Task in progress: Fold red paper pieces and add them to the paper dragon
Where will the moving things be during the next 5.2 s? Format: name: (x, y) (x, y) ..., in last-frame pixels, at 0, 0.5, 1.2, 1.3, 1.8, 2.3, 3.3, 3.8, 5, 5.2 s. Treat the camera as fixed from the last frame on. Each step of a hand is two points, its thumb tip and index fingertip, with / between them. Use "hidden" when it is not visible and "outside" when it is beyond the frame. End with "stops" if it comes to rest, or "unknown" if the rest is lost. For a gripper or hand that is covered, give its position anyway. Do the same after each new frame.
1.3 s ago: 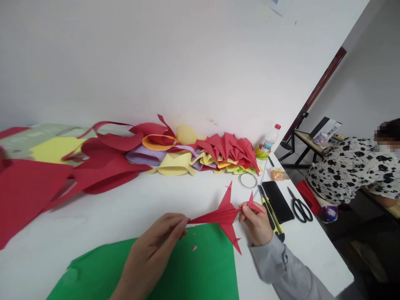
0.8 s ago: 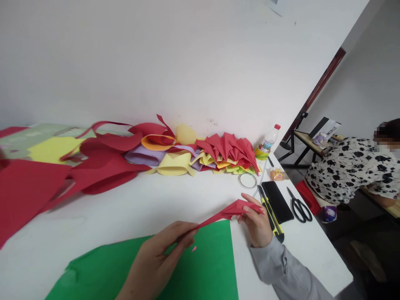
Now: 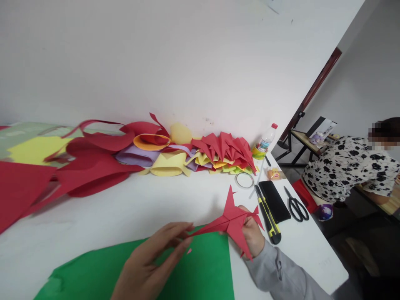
left hand: (189, 241)/(193, 231) (178, 225)/(181, 223) (178, 227)/(182, 225) (178, 226)/(183, 225) (190, 234)/(193, 235) (192, 240)/(197, 243) (192, 240)/(199, 243) (193, 240)/(196, 242) stops
right hand: (224, 228)/(231, 221) (225, 228)/(235, 220) (225, 227)/(234, 220) (225, 227)/(234, 220) (225, 228)/(233, 221) (223, 231)/(233, 222) (224, 225)/(231, 221) (224, 223)/(227, 220) (224, 229)/(228, 219) (222, 238)/(226, 221)

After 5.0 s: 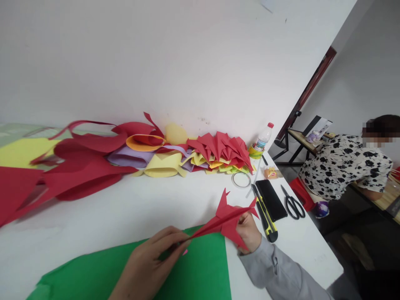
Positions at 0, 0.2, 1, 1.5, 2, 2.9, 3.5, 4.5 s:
red folded paper figure: (226, 220) (227, 223) (227, 222) (227, 222) (228, 222) (237, 213) (236, 219) hidden
left hand: (191, 240)/(191, 246) (189, 241)/(191, 245) (188, 240)/(190, 245) (188, 239)/(190, 243) (187, 238)/(189, 243) (182, 257)/(192, 250) (183, 252)/(192, 253) (185, 253)/(192, 252)
right hand: (221, 229)/(224, 219) (218, 238)/(223, 221) (219, 235)/(223, 224) (218, 238)/(222, 225) (218, 236)/(223, 226) (239, 212)/(235, 224) (239, 217)/(236, 230) unknown

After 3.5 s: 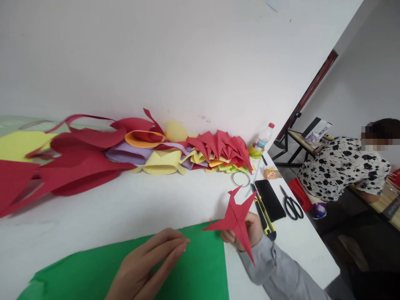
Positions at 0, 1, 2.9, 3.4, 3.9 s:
red folded paper figure: (235, 218) hidden (237, 228) (222, 187) (213, 190)

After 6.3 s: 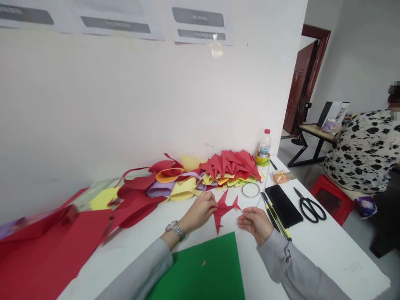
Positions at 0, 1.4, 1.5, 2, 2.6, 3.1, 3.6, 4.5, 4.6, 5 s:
red folded paper figure: (221, 209) (222, 228) (223, 229) (225, 231) (224, 231) (224, 229) (226, 223) (219, 216) (219, 216) (217, 218)
left hand: (220, 207)/(223, 197) (222, 228)/(225, 229) (226, 232)/(224, 235) (229, 237)/(226, 242) (226, 242)/(233, 233) (227, 236)/(232, 222) (225, 231)/(231, 220) (223, 217)/(224, 218) stops
right hand: (242, 213)/(246, 211) (232, 225)/(232, 228) (232, 225)/(233, 231) (229, 231)/(232, 234) (232, 226)/(237, 233) (232, 226)/(237, 231) (232, 228)/(232, 222) (232, 225)/(233, 224) (232, 226)/(233, 225) (232, 225)/(236, 228)

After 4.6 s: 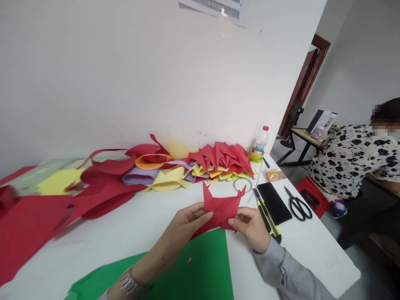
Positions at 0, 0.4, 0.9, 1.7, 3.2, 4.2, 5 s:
red folded paper figure: (221, 211) (220, 213) (220, 214) (230, 217) (224, 222) (234, 214) (230, 223)
left hand: (219, 212)/(217, 215) (218, 212)/(218, 216) (219, 212)/(219, 216) (214, 227)/(228, 217) (207, 222)/(218, 228) (212, 229)/(223, 224) (223, 232)/(227, 224)
right hand: (226, 222)/(226, 221) (227, 221)/(230, 225) (226, 222)/(229, 225) (231, 216)/(228, 213) (229, 228)/(223, 228) (233, 218)/(237, 213) unknown

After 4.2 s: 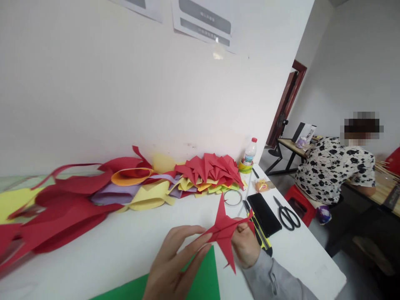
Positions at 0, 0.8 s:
red folded paper figure: (224, 230) (220, 240)
left hand: (201, 250)/(212, 242) (213, 251)/(217, 242)

